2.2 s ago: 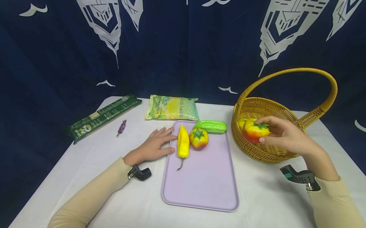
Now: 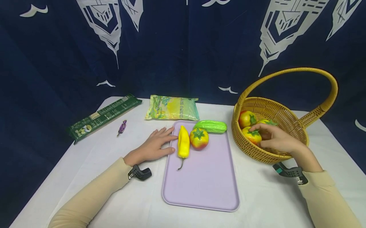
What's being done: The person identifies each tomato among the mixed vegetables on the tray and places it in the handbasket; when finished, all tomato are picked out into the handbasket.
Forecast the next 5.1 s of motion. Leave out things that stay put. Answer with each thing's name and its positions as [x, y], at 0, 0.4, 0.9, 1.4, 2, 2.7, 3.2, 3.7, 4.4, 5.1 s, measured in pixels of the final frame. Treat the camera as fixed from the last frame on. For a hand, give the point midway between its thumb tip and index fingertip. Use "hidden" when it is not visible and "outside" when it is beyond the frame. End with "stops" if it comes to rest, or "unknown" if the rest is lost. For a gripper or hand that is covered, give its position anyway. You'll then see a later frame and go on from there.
right hand: [258, 139] [256, 139] [254, 136] [255, 136] [255, 135] [258, 132] [262, 130] [262, 129] [246, 131] [212, 138]

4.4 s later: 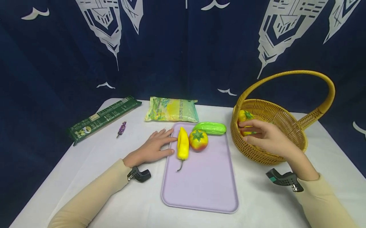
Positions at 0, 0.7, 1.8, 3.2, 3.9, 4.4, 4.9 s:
right hand: [245, 133] [211, 139] [201, 142] [204, 148] stops

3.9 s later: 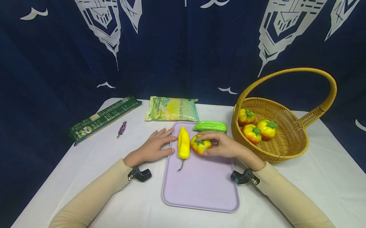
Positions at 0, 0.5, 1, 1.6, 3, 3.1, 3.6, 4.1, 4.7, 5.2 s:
yellow-red tomato: [201, 144] [201, 144] [201, 144] [202, 143] [250, 132] [254, 132] [268, 133] [273, 135] [275, 137] [274, 138]
right hand: [205, 148] [205, 147] [204, 148] [205, 147] [253, 134] [258, 134] [272, 136] [277, 136] [279, 138] [277, 139]

